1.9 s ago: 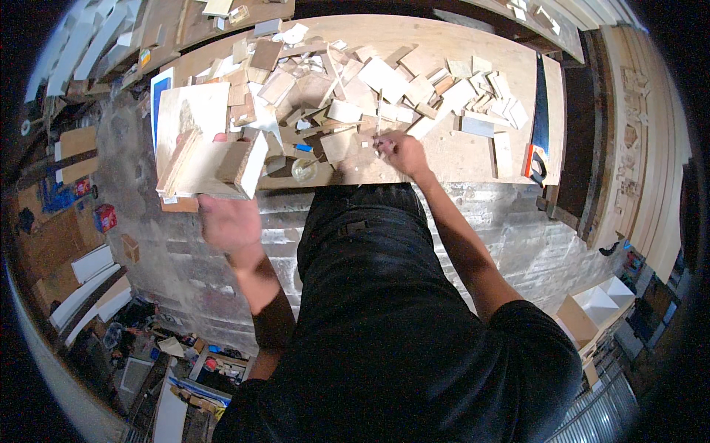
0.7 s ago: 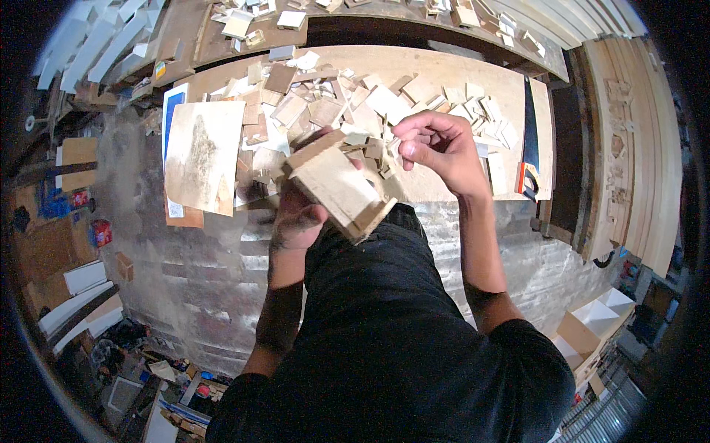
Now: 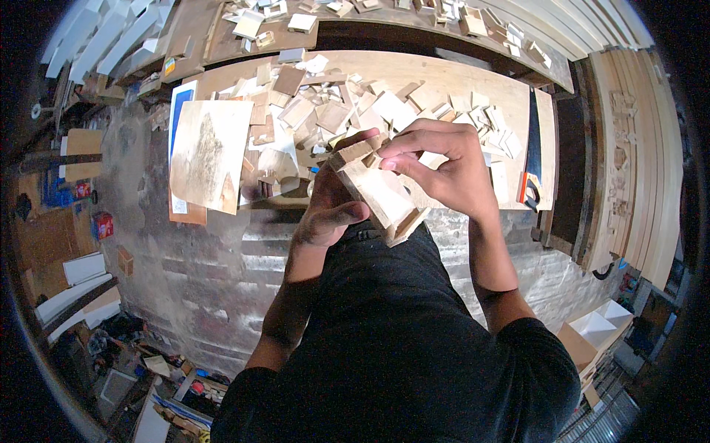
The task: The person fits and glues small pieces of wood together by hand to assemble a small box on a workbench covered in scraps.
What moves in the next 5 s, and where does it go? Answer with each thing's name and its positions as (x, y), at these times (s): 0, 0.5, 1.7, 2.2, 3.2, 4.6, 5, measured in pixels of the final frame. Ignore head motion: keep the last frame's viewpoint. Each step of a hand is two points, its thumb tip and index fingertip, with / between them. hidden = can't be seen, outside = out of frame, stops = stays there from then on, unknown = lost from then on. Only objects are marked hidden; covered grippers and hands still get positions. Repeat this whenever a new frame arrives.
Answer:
partly assembled small wooden box: (377, 188) (388, 175) (401, 170) (435, 181) (460, 191) (430, 181) (433, 179)
tiny wooden block piece: (375, 159) (385, 149) (437, 125) (483, 158) hidden hidden hidden
left hand: (369, 213)/(364, 134) (397, 204)/(366, 116) (406, 196)/(382, 114) (447, 201)/(422, 146) (472, 212)/(455, 167) (412, 233)/(388, 215) (418, 223)/(410, 207)
right hand: (390, 163)/(390, 154) (389, 157)/(397, 147) (439, 128)/(447, 117) (492, 159)/(486, 160) (479, 213)/(477, 190) (440, 195)/(444, 185) (439, 192)/(449, 176)

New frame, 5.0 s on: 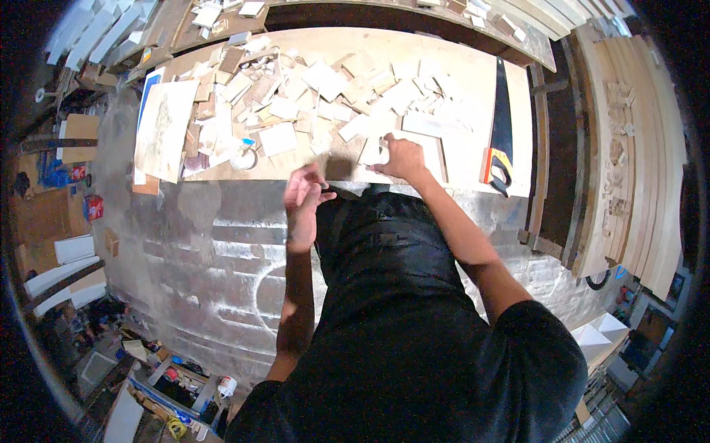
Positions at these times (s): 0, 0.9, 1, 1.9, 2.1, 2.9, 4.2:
tiny wooden block piece: hidden hidden (294, 155) (181, 139) (174, 139) (160, 154) (159, 150)
left hand: (318, 183)/(314, 166) (183, 186)/(179, 165) (211, 169)/(211, 149) (181, 144)/(174, 126) (171, 144)/(168, 132) (147, 161)/(150, 152) (169, 158)/(159, 131)
right hand: (376, 164)/(390, 147) (334, 150)/(329, 146) (299, 152)/(297, 152) (188, 132)/(187, 133) (178, 143)/(179, 138) (165, 152)/(174, 149) (160, 148)/(167, 145)

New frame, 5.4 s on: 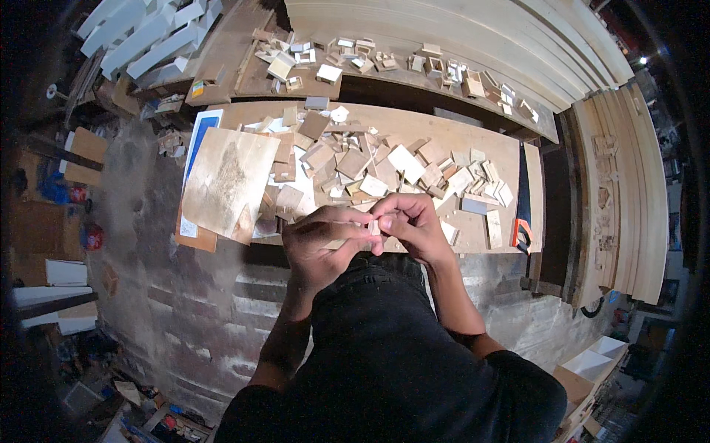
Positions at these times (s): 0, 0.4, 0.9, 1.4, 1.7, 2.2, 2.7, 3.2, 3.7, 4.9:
tiny wooden block piece: (374, 226) (367, 212) (357, 209) (343, 212) (328, 212) (291, 221) (286, 220) (303, 220) (320, 216) (354, 211)
thin wooden glue stick: hidden hidden hidden hidden hidden hidden (344, 229) (363, 215) (380, 209) (384, 210)
left hand: (374, 234)/(368, 228) (363, 217)/(356, 216) (353, 215)/(349, 214) (341, 220)/(338, 200) (329, 216)/(326, 199) (291, 225)/(287, 213) (285, 226)/(279, 215) (304, 228)/(296, 218) (312, 228)/(307, 206) (342, 225)/(341, 199)
right hand: (382, 221)/(373, 220) (377, 209)/(369, 208) (366, 206)/(361, 207) (347, 200)/(342, 202) (333, 208)/(333, 211) (348, 224)/(354, 214) (352, 227)/(355, 224) (381, 215)/(379, 220) (396, 211)/(393, 230) (399, 205)/(393, 214)

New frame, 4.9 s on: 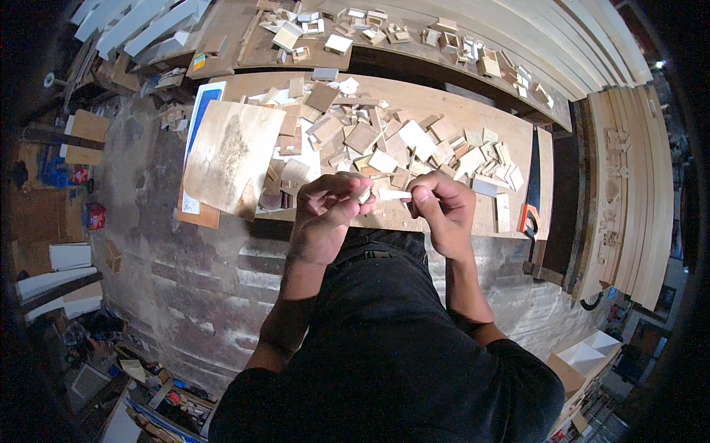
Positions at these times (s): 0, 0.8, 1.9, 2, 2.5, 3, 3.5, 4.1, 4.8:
thin wooden glue stick: (397, 195) (390, 205) (403, 203) (403, 203) (414, 199) (418, 195) (428, 174) (403, 180) (393, 200)
left hand: (351, 210)/(351, 182) (360, 213)/(358, 188) (368, 215)/(359, 195) (368, 215)/(359, 194) (367, 215)/(357, 195) (371, 215)/(360, 194) (374, 212)/(364, 188) (359, 203)/(348, 180) (363, 211)/(349, 194)
right hand: (414, 191)/(406, 198) (409, 202)/(407, 210) (411, 208)/(419, 200) (411, 208)/(417, 200) (425, 202)/(427, 195) (424, 192)/(427, 191) (432, 177)/(429, 184) (413, 190)/(396, 189) (408, 211)/(403, 195)

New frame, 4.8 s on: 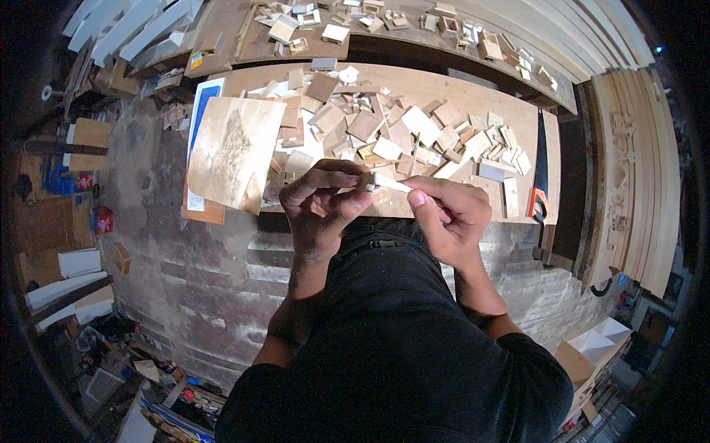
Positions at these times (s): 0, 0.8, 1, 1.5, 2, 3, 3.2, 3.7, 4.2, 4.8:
tiny wooden block piece: (369, 182) (272, 190) (272, 201) (288, 206) (296, 200) (342, 185) (350, 185) (348, 181) (345, 180) (353, 180)
thin wooden glue stick: (395, 185) (353, 191) hidden hidden hidden (377, 179) (382, 183) (372, 191) (367, 192) (381, 186)
left hand: (364, 198)/(349, 181) (274, 199)/(263, 191) (277, 212)/(262, 203) (290, 216)/(272, 203) (297, 211)/(284, 200) (343, 205)/(326, 189) (355, 206)/(337, 189) (355, 198)/(338, 186) (352, 194)/(338, 181) (358, 199)/(341, 180)
right hand: (411, 196)/(405, 180) (359, 193)/(361, 192) (361, 196)/(363, 194) (359, 200)/(361, 198) (359, 203)/(360, 201) (396, 184)/(391, 174) (397, 188)/(394, 172) (390, 209)/(389, 189) (388, 211)/(383, 193) (398, 184)/(394, 182)

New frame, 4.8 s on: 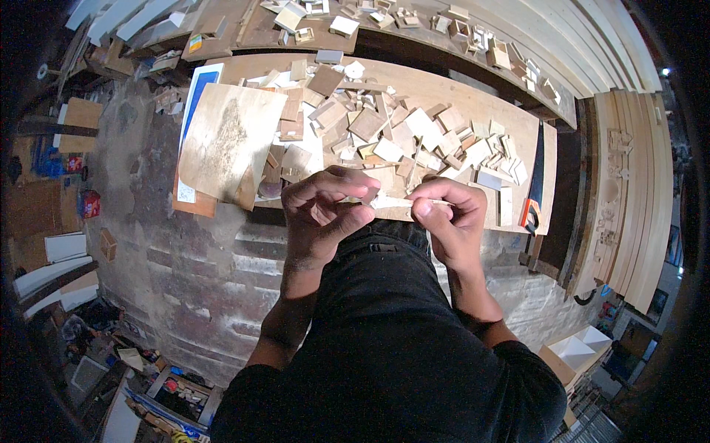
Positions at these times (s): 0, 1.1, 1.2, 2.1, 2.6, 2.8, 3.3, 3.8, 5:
tiny wooden block piece: (369, 195) (375, 187) (375, 186) (386, 188) (395, 198) (395, 203) (396, 215) (393, 215) (403, 224)
thin wooden glue stick: (397, 202) (402, 190) (405, 186) (414, 193) (416, 192) (414, 200) (411, 216) (434, 212) (414, 215)
left hand: (373, 216)/(356, 194) (373, 205)/(365, 181) (372, 205)/(364, 181) (378, 202)/(365, 173) (384, 209)/(371, 165) (389, 213)/(369, 153) (387, 222)/(363, 147) (388, 222)/(362, 149) (395, 227)/(362, 148)
right hand: (415, 202)/(410, 198) (419, 188)/(417, 189) (425, 185)/(422, 185) (424, 191)/(423, 191) (429, 196)/(430, 185) (429, 210)/(428, 196) (432, 232)/(424, 216) (443, 213)/(445, 206) (423, 208)/(427, 210)

